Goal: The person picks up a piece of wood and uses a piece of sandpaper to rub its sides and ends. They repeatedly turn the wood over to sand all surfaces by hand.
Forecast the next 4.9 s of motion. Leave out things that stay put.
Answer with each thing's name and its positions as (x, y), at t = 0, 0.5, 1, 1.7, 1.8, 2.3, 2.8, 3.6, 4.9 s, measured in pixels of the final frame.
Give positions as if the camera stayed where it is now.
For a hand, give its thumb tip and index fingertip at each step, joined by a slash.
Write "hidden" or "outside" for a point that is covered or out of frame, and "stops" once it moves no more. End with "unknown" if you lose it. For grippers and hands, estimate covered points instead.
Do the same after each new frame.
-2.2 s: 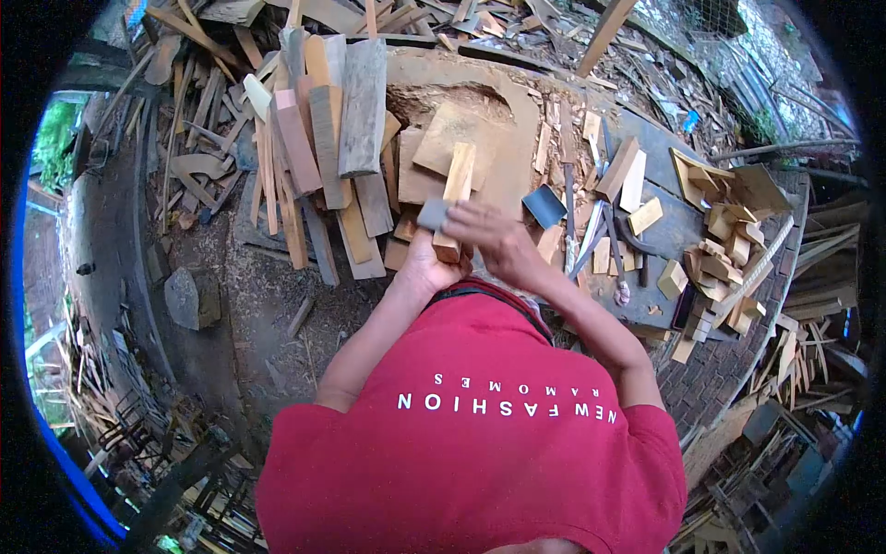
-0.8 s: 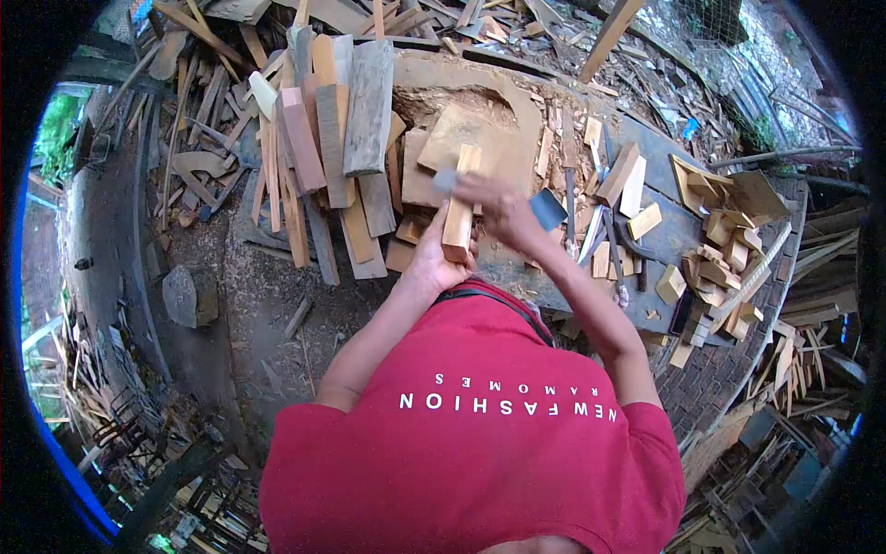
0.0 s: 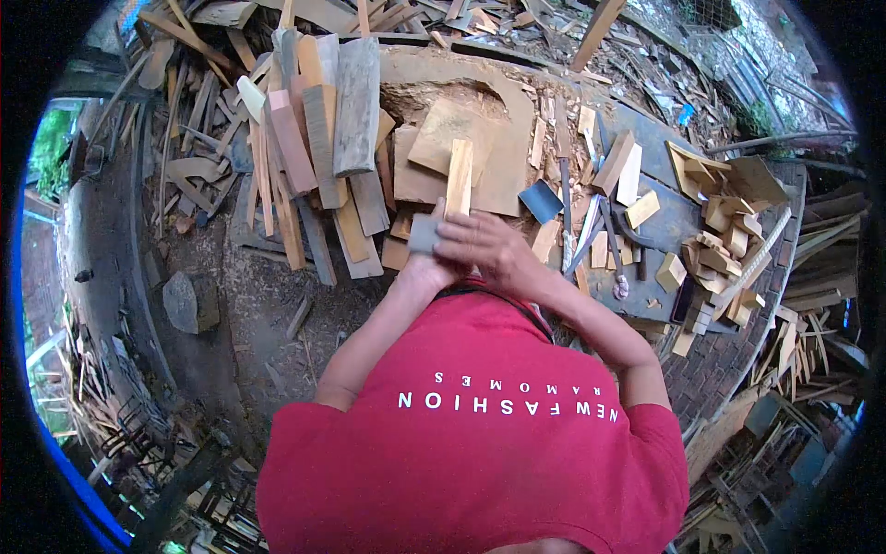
grey sandpaper piece: (426, 234) (436, 162) (449, 144) (443, 139) (442, 138) (431, 173) (432, 211) (432, 227) (443, 154)
left hand: (438, 198)/(466, 205) (430, 200)/(459, 211) (428, 200)/(460, 213) (420, 201)/(451, 208) (417, 199)/(448, 206) (424, 202)/(450, 209) (420, 202)/(444, 206) (419, 200)/(442, 204) (418, 201)/(448, 207)
right hand: (470, 268)/(440, 248) (469, 187)/(445, 170) (481, 168)/(453, 150) (471, 168)/(447, 146) (466, 166)/(444, 145) (463, 201)/(440, 182) (478, 245)/(448, 225) (480, 263)/(447, 242) (464, 186)/(448, 163)

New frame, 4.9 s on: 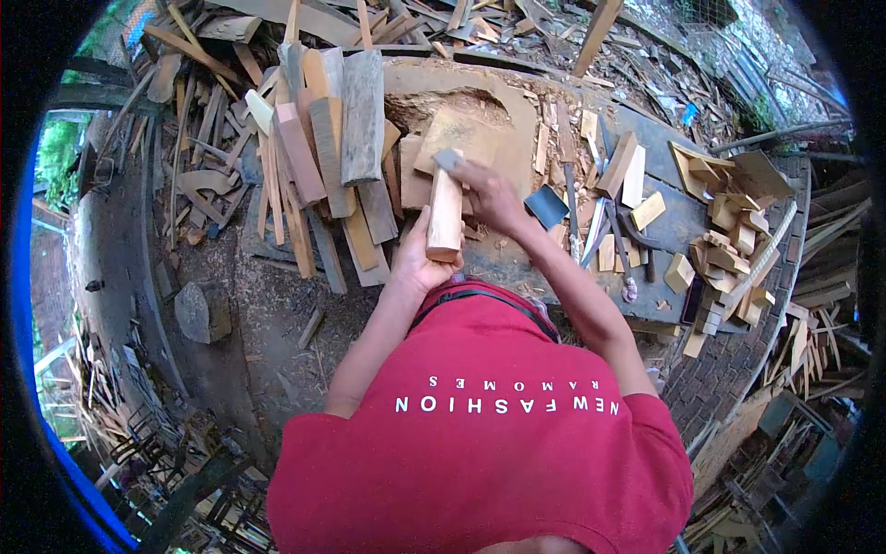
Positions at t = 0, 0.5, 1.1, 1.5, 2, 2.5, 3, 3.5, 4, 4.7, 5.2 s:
grey sandpaper piece: (447, 161) (444, 155) (435, 182) (433, 184) (449, 152) (443, 209) (436, 201) (445, 146) (433, 225) (436, 245) (439, 168)
right hand: (468, 191)/(452, 170) (463, 181)/(444, 156) (460, 211)/(443, 190) (459, 206)/(438, 187) (462, 175)/(447, 155) (471, 240)/(450, 217) (467, 230)/(444, 208) (471, 173)/(447, 153) (471, 254)/(445, 231) (471, 268)/(444, 249) (464, 201)/(447, 176)

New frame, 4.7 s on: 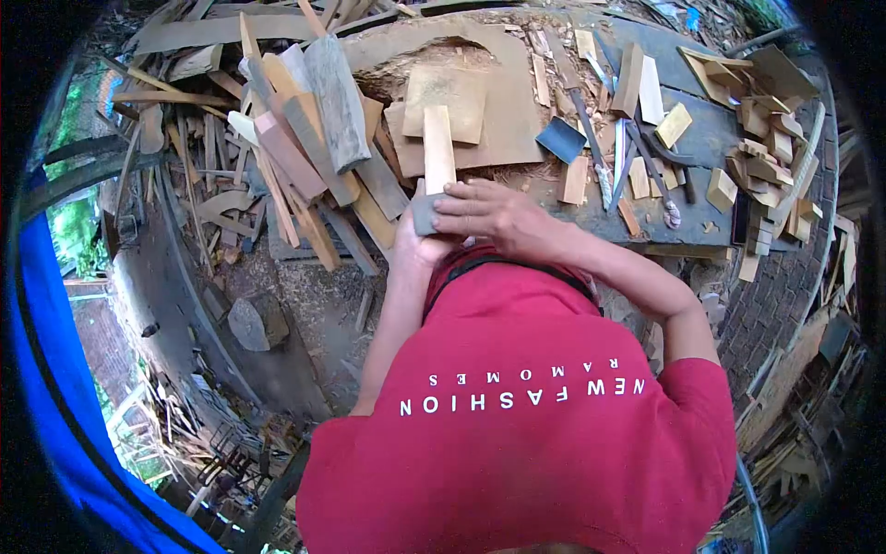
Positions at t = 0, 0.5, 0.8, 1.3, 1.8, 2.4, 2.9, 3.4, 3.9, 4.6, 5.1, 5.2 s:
grey sandpaper piece: (428, 215) (420, 131) (431, 161) (426, 124) (437, 119) (435, 116) (424, 201) (430, 112) (432, 109) (421, 133) (425, 198) (423, 191)
right hand: (474, 230)/(436, 217) (458, 157)/(430, 137) (473, 195)/(442, 178) (456, 147)/(437, 130) (472, 149)/(447, 125) (467, 143)/(441, 124) (477, 227)/(437, 212) (462, 139)/(438, 116) (462, 135)/(438, 117) (459, 155)/(427, 136) (479, 229)/(443, 209) (475, 219)/(441, 198)

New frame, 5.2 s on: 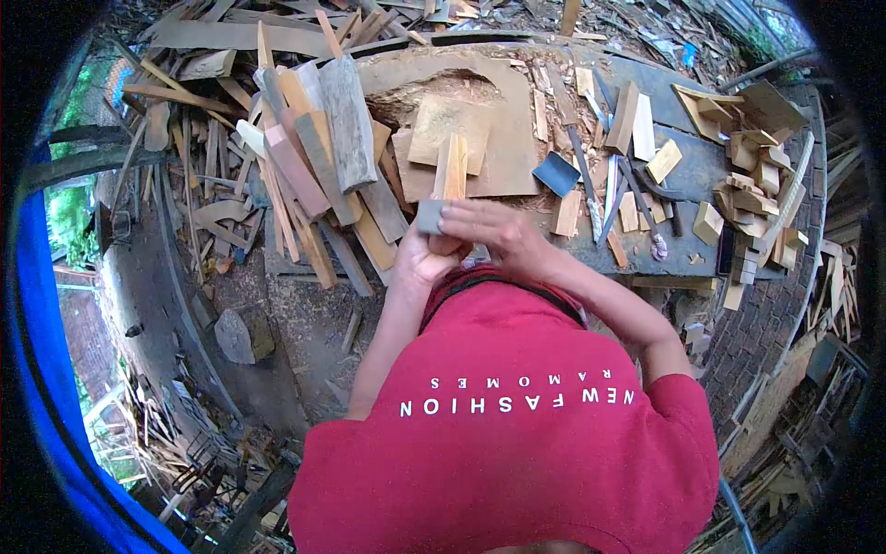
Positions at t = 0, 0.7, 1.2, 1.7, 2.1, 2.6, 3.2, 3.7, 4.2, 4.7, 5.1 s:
grey sandpaper piece: (431, 216) (432, 238) (430, 154) (438, 134) (429, 218) (436, 130) (440, 133) (433, 223) (432, 162) (437, 134) (436, 216)
right hand: (477, 245)/(448, 224) (481, 254)/(450, 246) (464, 178)/(438, 159) (460, 164)/(443, 138) (472, 257)/(445, 227) (460, 158)/(443, 137) (468, 157)/(443, 138) (483, 244)/(449, 229) (473, 185)/(443, 170) (467, 155)/(442, 136) (481, 244)/(451, 224)

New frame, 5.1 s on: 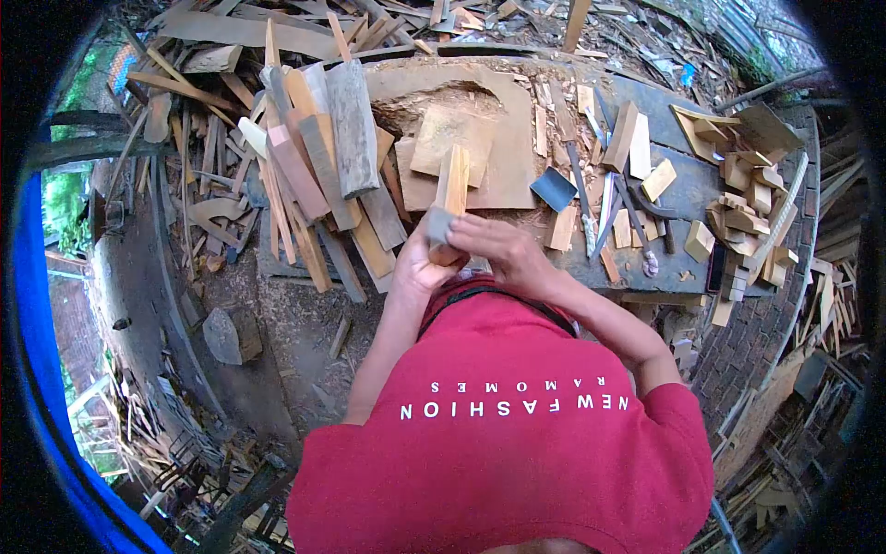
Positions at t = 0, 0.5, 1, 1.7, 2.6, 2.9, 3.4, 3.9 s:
grey sandpaper piece: (440, 226) (434, 163) (435, 163) (443, 154) (440, 151) (428, 228) (431, 203) (445, 144)
right hand: (482, 256)/(454, 234) (468, 191)/(445, 169) (463, 179)/(440, 162) (470, 180)/(444, 160) (466, 176)/(444, 153) (470, 256)/(441, 233) (468, 233)/(442, 208) (465, 169)/(448, 145)

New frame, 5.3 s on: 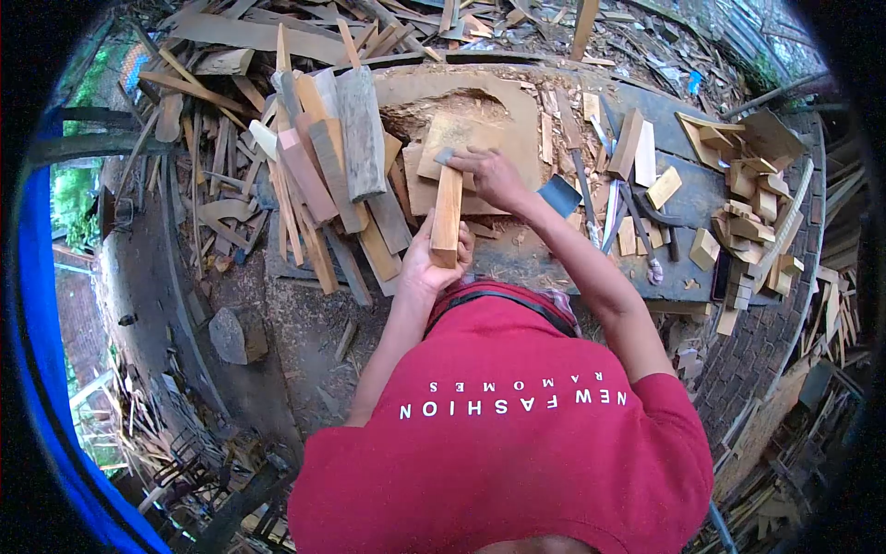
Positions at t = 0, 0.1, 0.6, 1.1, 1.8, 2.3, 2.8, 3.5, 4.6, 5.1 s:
grey sandpaper piece: (444, 157) (436, 172) (438, 165) (436, 236) (443, 235) (445, 166) (448, 152) (441, 155) (489, 184) (489, 203)
right hand: (473, 182)/(448, 162) (465, 200)/(439, 176) (470, 188)/(443, 170) (479, 261)/(448, 241) (484, 265)/(456, 245) (471, 195)/(454, 168) (472, 182)/(452, 154) (469, 181)/(445, 160) (507, 194)/(494, 179) (510, 194)/(501, 200)

